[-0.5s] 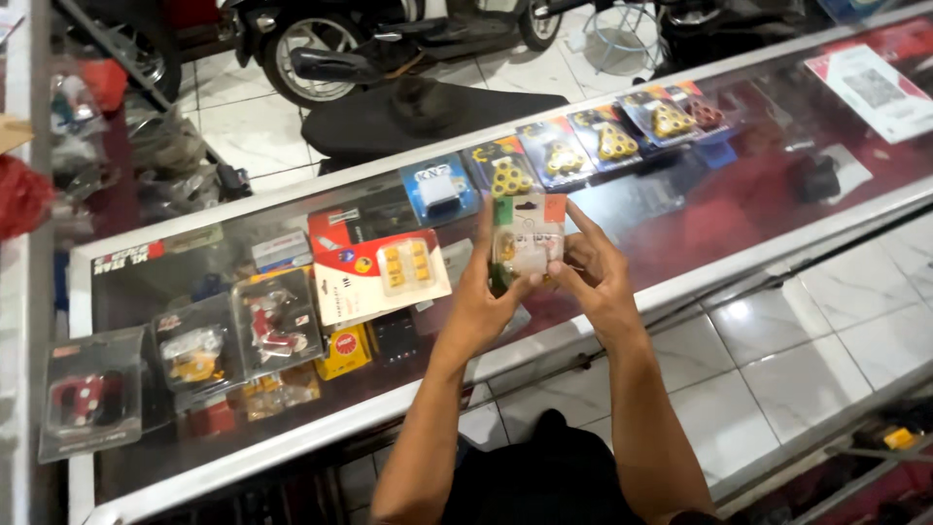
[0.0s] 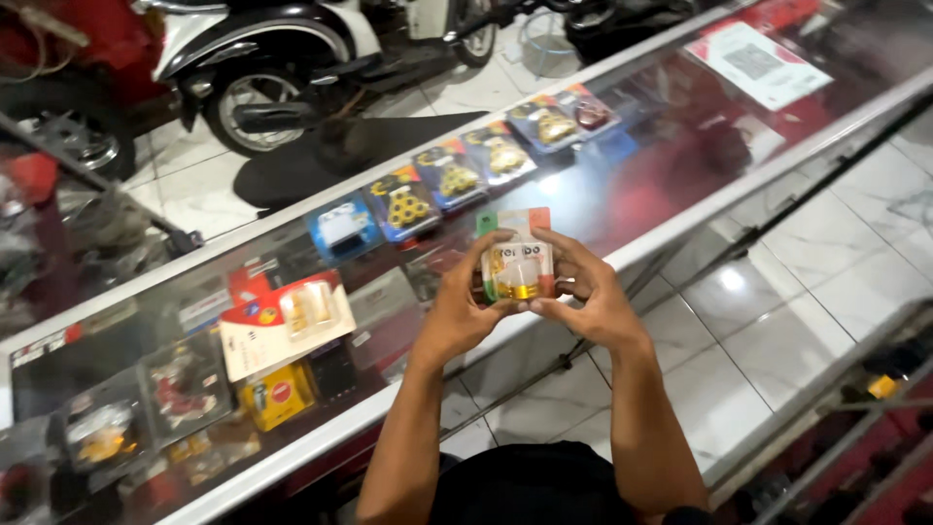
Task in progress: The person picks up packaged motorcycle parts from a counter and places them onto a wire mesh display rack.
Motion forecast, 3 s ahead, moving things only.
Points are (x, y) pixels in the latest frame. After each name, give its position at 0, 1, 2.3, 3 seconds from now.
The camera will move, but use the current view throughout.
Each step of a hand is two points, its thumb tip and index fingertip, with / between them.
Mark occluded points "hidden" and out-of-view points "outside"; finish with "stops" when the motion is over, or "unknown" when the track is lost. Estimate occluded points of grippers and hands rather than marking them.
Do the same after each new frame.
green, white and red blister pack of yellow rollers: (515, 260) outside outside outside
left hand: (527, 306)/(511, 233) outside outside outside
right hand: (532, 307)/(536, 233) (922, 361)/outside outside outside

